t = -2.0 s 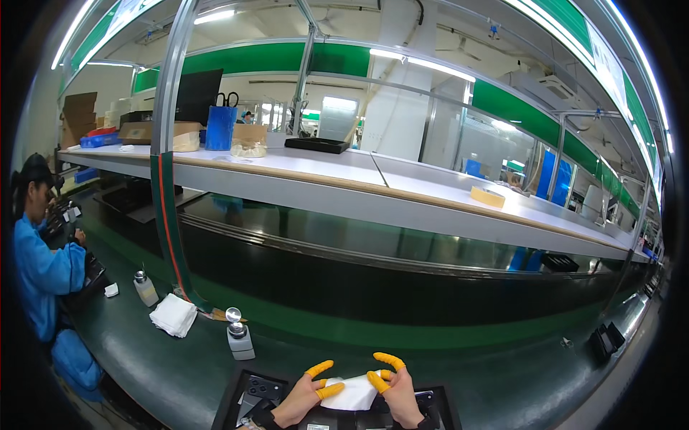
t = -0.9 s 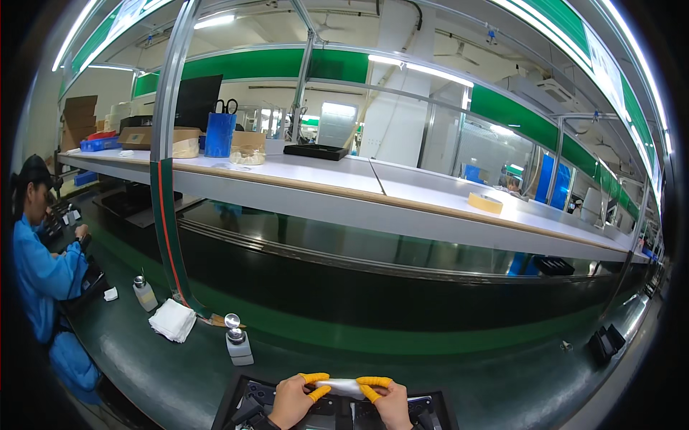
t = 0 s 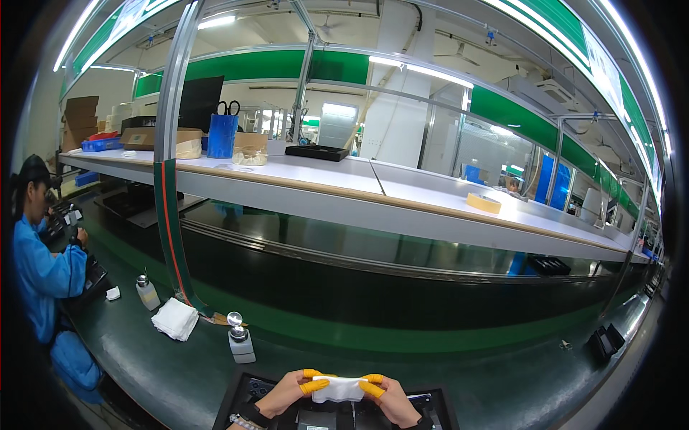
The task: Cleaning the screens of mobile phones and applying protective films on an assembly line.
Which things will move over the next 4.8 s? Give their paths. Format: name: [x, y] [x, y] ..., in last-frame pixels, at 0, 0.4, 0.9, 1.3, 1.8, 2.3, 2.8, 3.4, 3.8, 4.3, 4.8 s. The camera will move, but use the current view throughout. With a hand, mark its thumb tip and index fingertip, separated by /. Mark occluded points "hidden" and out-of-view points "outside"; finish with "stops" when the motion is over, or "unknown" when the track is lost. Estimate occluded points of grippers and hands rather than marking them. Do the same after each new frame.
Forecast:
folded white cleaning wipe: [339, 389] [338, 389] [340, 394] [343, 407] [334, 384] [345, 389] [344, 398] [342, 388] [338, 379] [244, 331] [244, 332]
left hand: [324, 382]/[325, 379] [327, 384]/[327, 374] [334, 391]/[334, 378] [337, 405]/[337, 398] [328, 384]/[330, 378] [333, 388]/[335, 379] [327, 391]/[334, 383] [334, 391]/[335, 375] [334, 386]/[331, 370] [257, 376]/[252, 361] [258, 421]/[254, 408]
right hand: [361, 382]/[357, 379] [364, 387]/[357, 381] [355, 391]/[350, 382] [350, 399]/[348, 395] [351, 390]/[344, 380] [355, 389]/[353, 382] [358, 393]/[350, 388] [359, 387]/[356, 372] [344, 382]/[343, 372] [251, 342]/[251, 338] [257, 346]/[251, 341]

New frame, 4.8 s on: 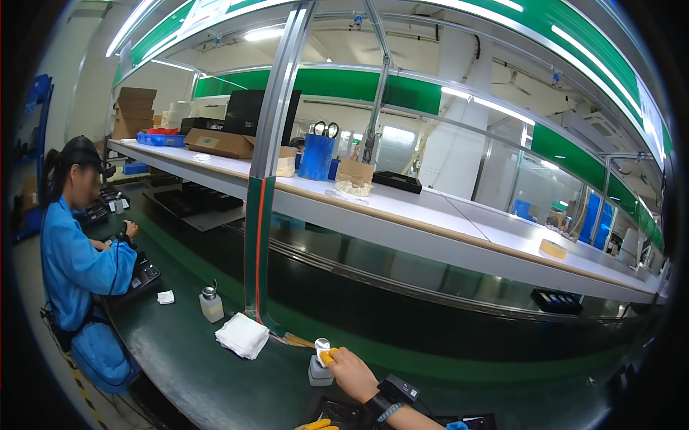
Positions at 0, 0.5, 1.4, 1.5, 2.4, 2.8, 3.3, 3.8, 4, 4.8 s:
folded white cleaning wipe: [324, 356] [321, 357] [321, 355] [323, 353] [350, 347] [448, 410] [434, 426] [445, 429] [445, 429] [436, 426]
left hand: outside/[333, 429] outside/[325, 420] outside/[330, 418] outside/[327, 421] [357, 427]/[330, 400] outside/[384, 420] outside/[382, 423] outside/[388, 417] outside/[386, 403] outside
right hand: [336, 370]/[330, 364] [334, 367]/[332, 365] [331, 364]/[329, 363] [335, 364]/[333, 362] [360, 355]/[356, 344] [457, 413]/[449, 405] [440, 429]/[435, 425] outside/[448, 428] [456, 429]/[451, 427] [442, 428]/[438, 425]

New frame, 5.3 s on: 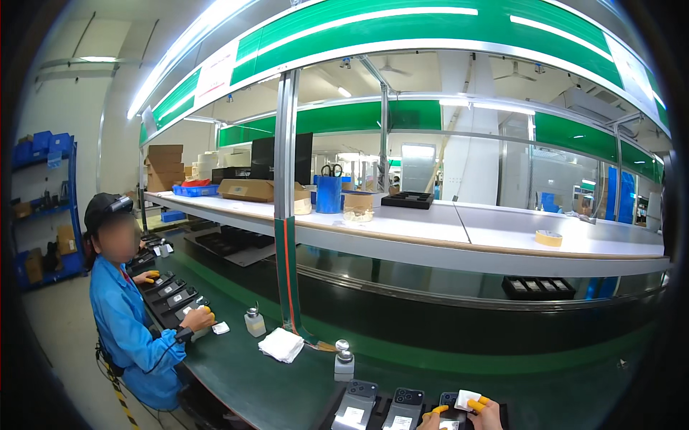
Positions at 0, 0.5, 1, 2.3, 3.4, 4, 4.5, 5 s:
folded white cleaning wipe: [467, 401] [507, 416] [501, 418] [513, 403] [372, 409] [348, 362] [355, 358] [355, 357]
left hand: [444, 424]/[448, 406] outside/[477, 423] outside/[482, 420] [503, 425]/[487, 410] [362, 422]/[355, 406] [355, 378]/[347, 361] [357, 382]/[344, 365] [357, 382]/[344, 365]
right hand: [475, 402]/[471, 399] [511, 416]/[505, 412] [506, 417]/[500, 413] [518, 404]/[512, 398] [377, 407]/[375, 404] [358, 372]/[356, 368] [366, 369]/[367, 367] [365, 367]/[366, 365]

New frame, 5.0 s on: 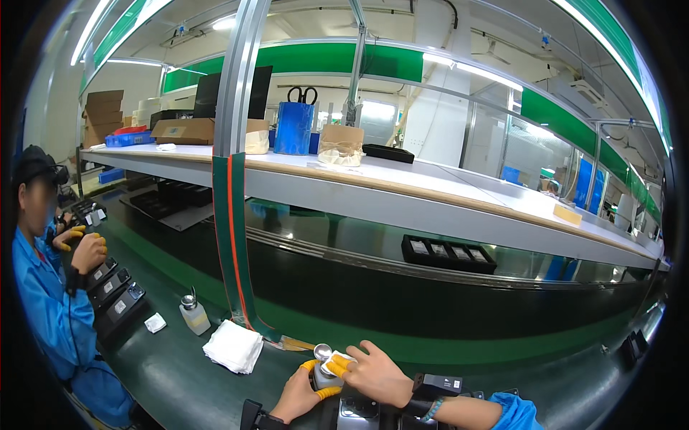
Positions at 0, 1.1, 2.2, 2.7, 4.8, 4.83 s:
folded white cleaning wipe: [336, 363] [348, 353] [338, 362] stops
right hand: [352, 377]/[352, 373] [354, 364]/[349, 352] [354, 382]/[351, 377] [351, 378]/[349, 376] [351, 376]/[345, 364] [350, 381]/[341, 367]

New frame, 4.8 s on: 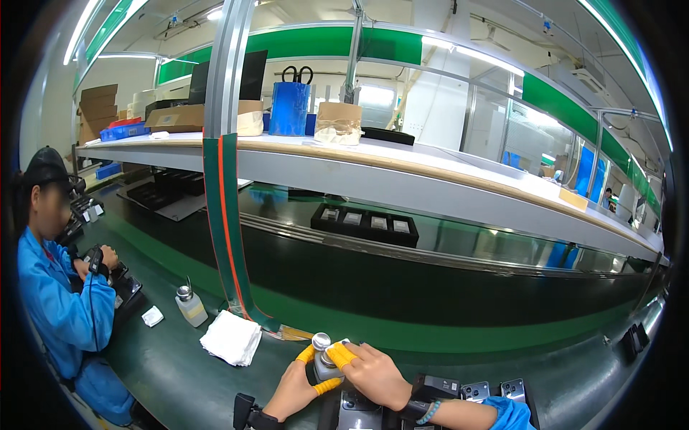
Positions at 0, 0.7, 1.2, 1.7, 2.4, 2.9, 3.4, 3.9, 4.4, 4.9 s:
folded white cleaning wipe: [340, 352] [334, 351] [330, 348] [333, 348] [333, 349] [335, 349] [335, 348] [335, 350] [368, 382] [374, 402]
left hand: [340, 383]/[317, 350] [337, 382]/[315, 355] [329, 377]/[316, 353] [331, 378]/[317, 352] [331, 378]/[315, 353] [332, 378]/[316, 353] [332, 378]/[316, 352] [333, 378]/[315, 352] [322, 378]/[298, 338] [367, 403]/[366, 391]
right hand: [350, 372]/[341, 358] [348, 372]/[346, 366] [346, 368]/[344, 364] [348, 370]/[346, 365] [348, 369]/[348, 365] [349, 369]/[348, 365] [350, 372]/[349, 366] [349, 361]/[344, 353] [381, 376]/[369, 368] [387, 397]/[379, 390]

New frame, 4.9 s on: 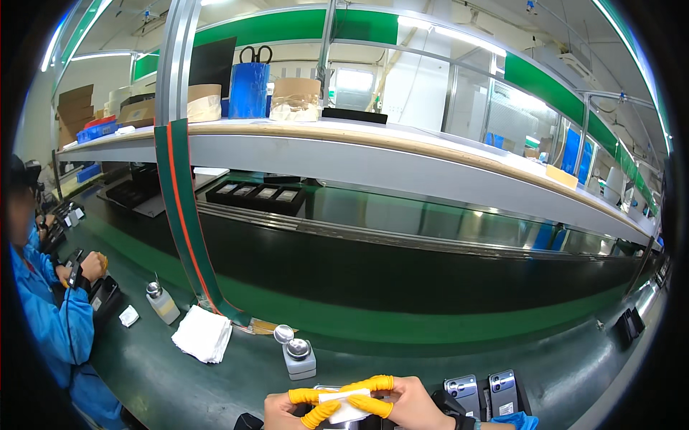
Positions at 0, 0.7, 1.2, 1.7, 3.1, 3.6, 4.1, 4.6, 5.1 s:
folded white cleaning wipe: [344, 404] [362, 373] stops
clear protective film: hidden hidden hidden hidden [343, 383] [375, 362] outside outside outside
left hand: [337, 405]/[336, 391] [289, 365]/[293, 357] [283, 369]/[287, 358] [297, 422]/[298, 405] outside/[302, 423] outside/[300, 427] outside outside outside
right hand: [356, 401]/[349, 391] [368, 369]/[365, 354] outside outside [349, 370]/[348, 364] [387, 335]/[388, 326] outside outside outside

